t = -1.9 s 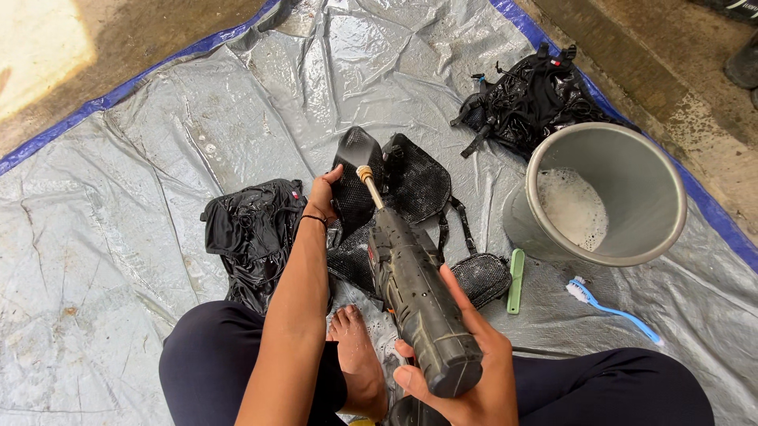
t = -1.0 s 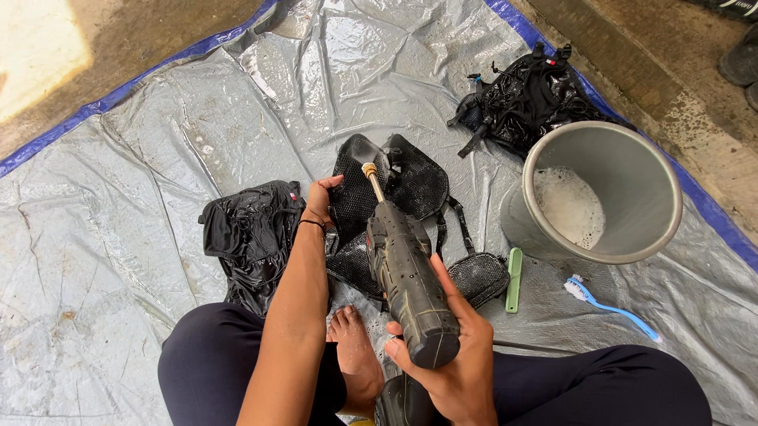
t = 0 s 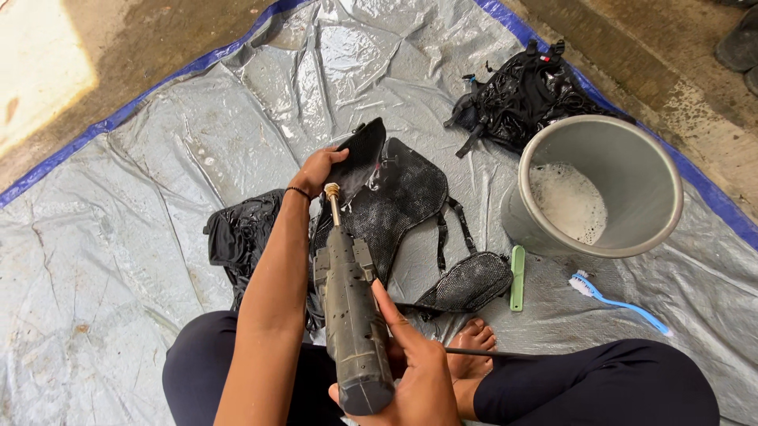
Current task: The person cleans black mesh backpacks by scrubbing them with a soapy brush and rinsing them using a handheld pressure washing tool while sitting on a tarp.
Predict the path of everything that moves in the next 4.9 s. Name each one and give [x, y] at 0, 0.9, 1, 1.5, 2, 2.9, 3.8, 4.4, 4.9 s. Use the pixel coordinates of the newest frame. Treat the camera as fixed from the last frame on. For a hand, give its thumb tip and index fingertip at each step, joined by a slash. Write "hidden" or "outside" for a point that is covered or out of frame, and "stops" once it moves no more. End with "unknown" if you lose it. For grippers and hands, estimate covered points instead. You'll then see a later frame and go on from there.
black cordless pressure washer gun: [352, 314] [355, 287] [353, 291] [376, 284] [386, 278] [368, 289] [376, 281] [366, 291] [388, 271]
left hand: [350, 156]/[355, 158] [339, 146]/[347, 147] [340, 144]/[347, 145] [335, 144]/[339, 147] [338, 140]/[344, 141] [330, 200]/[335, 215] [346, 204]/[348, 229] [356, 212]/[351, 228] [361, 221]/[359, 212]
right hand: [339, 389]/[376, 280] [346, 352]/[376, 268] [341, 348]/[369, 271] [371, 334]/[391, 270] [383, 327]/[399, 267] [356, 338]/[383, 272] [364, 334]/[394, 266] [356, 339]/[388, 276] [375, 323]/[411, 261]

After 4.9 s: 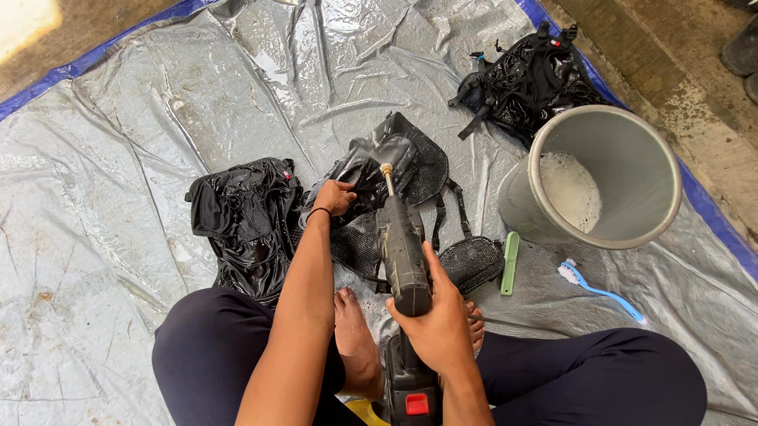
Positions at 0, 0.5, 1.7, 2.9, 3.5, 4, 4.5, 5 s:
black cordless pressure washer gun: [403, 254] [408, 271] [372, 267] [387, 269] [399, 265] [396, 254] [388, 254] [405, 255]
black backpack with mesh back panel: [377, 189] [382, 194] [387, 190] [395, 188] stops
left hand: [360, 200]/[358, 190] [360, 197]/[358, 190] [362, 194]/[357, 195] [385, 177]/[367, 187] [391, 170]/[371, 185] [404, 180]/[381, 193] [402, 185]/[382, 197] [381, 187]/[373, 193]
right hand: [388, 307]/[426, 246] [397, 315]/[425, 260] [364, 318]/[393, 254] [367, 316]/[410, 256] [385, 325]/[423, 250] [379, 300]/[416, 246] [365, 299]/[407, 255] [392, 302]/[424, 259]

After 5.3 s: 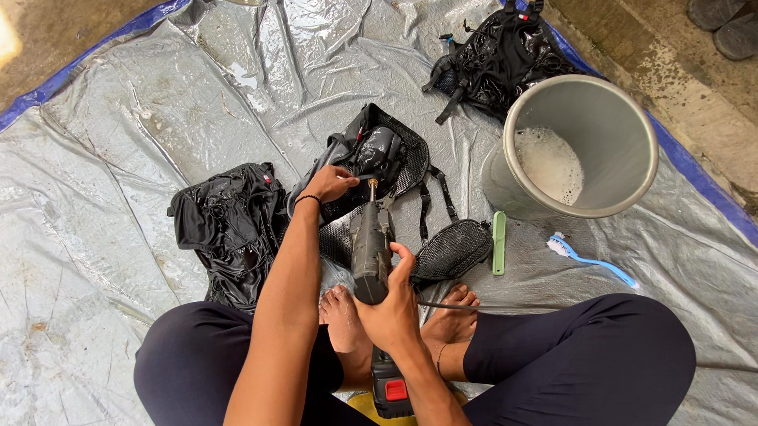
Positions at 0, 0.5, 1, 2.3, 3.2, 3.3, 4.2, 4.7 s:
black cordless pressure washer gun: [372, 251] [396, 245] [355, 273] [418, 242] [436, 239] [436, 239] [387, 245] [397, 237]
black backpack with mesh back panel: [377, 178] [370, 183] [368, 185] [364, 184] [370, 187] [371, 187] [369, 180] [361, 182]
left hand: [363, 184]/[358, 186] [346, 157]/[350, 182] [316, 161]/[322, 198] [348, 178]/[349, 182] [356, 176]/[347, 184] [357, 172]/[350, 183] [327, 178]/[336, 161] [331, 182]/[338, 160]
right hand: [358, 297]/[390, 254] [385, 297]/[413, 253] [343, 306]/[369, 263] [399, 290]/[432, 233] [418, 283]/[451, 231] [418, 283]/[452, 231] [374, 302]/[405, 232] [378, 289]/[418, 225]

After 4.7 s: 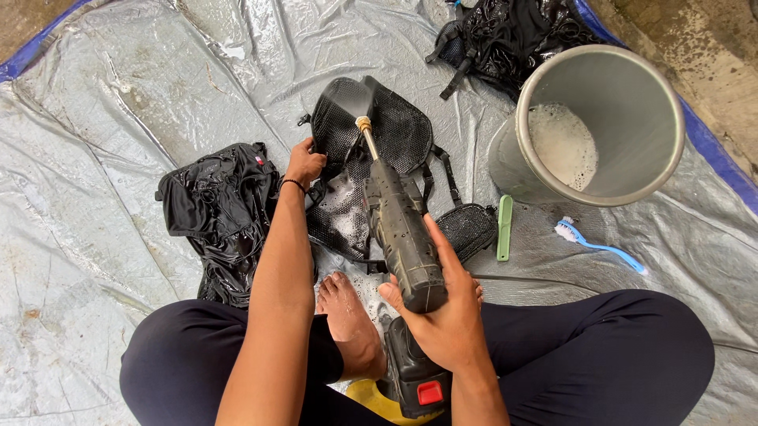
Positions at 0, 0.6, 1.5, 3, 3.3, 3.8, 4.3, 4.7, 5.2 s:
black cordless pressure washer gun: [403, 234] [380, 245] [379, 244] [385, 238] [362, 259] [358, 259] [360, 273] [374, 249] [390, 232]
left hand: [328, 164]/[335, 139] [323, 170]/[334, 134] [329, 165]/[336, 133] [340, 177]/[316, 152] [303, 176]/[308, 160] [308, 147]/[302, 135] [256, 157]/[233, 154] [259, 176]/[232, 167] [302, 180]/[282, 173]
right hand: [381, 293]/[425, 221] [363, 296]/[401, 231] [361, 296]/[402, 232] [370, 289]/[406, 229] [359, 315]/[381, 246] [356, 314]/[376, 246] [361, 332]/[373, 256] [366, 307]/[396, 238] [379, 284]/[411, 227]

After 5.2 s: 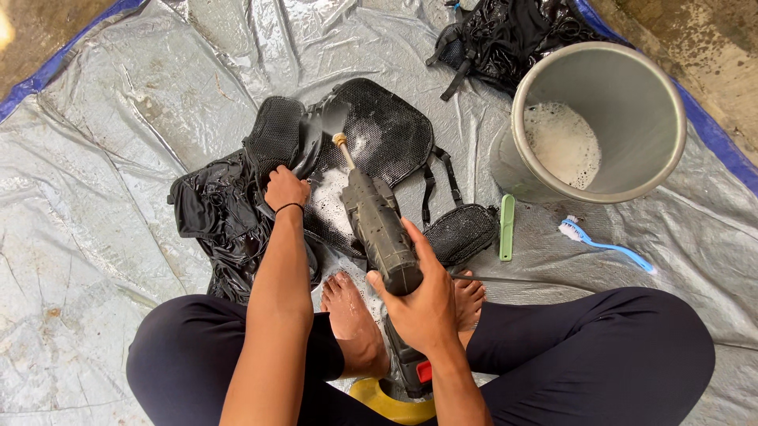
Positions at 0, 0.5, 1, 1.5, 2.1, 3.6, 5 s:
black cordless pressure washer gun: [381, 231] [384, 221] [402, 229] [356, 285] [336, 282] [341, 224] [370, 239]
left hand: [305, 184]/[286, 178] [301, 191]/[283, 184] [317, 192]/[293, 192] [324, 170]/[302, 166] [332, 168]/[316, 173] [309, 181]/[304, 181] [339, 180]/[329, 178]
right hand: [371, 281]/[402, 226] [371, 271]/[406, 220] [383, 270]/[424, 221] [333, 352]/[379, 286] [336, 341]/[354, 259] [358, 266]/[332, 186] [393, 289]/[366, 207]

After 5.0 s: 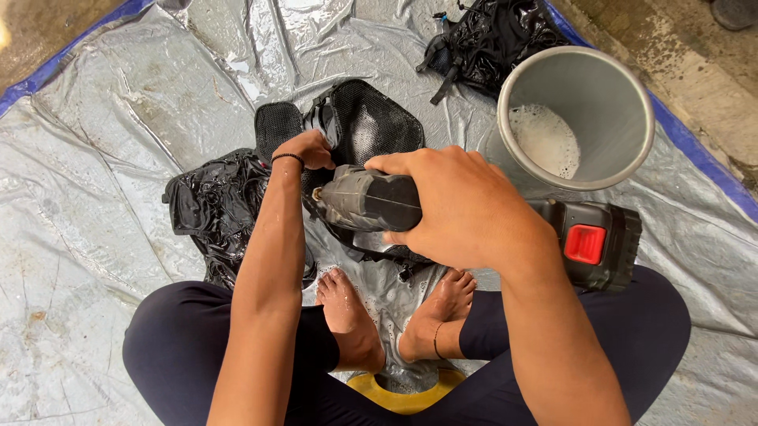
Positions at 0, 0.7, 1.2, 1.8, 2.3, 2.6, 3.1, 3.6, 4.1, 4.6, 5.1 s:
black cordless pressure washer gun: [370, 201] [384, 205] [390, 208] [391, 204] [370, 198] [366, 195] [363, 192] [357, 185] [346, 179] [382, 179] [442, 161]
black backpack with mesh back panel: [359, 146] [353, 162] [359, 165] [358, 167] [359, 161] [359, 160] [359, 159] [361, 158] [363, 156] [354, 152] [319, 130]
left hand: [335, 173]/[324, 171] [275, 197]/[286, 200] [325, 200]/[321, 199] [343, 215]/[309, 198] [340, 209]/[308, 191] [340, 210]/[307, 196] [341, 214]/[307, 197] [348, 211]/[308, 197] [345, 211]/[306, 196] [326, 229]/[322, 225] [295, 60]/[286, 70]
right hand: [392, 246]/[365, 173] [404, 248]/[382, 177] [408, 248]/[390, 184] [407, 241]/[394, 182] [385, 234]/[377, 181] [378, 230]/[371, 178] [377, 227]/[373, 177] [367, 221]/[366, 169] [350, 215]/[357, 165] [396, 220]/[392, 161] [449, 219]/[457, 135]

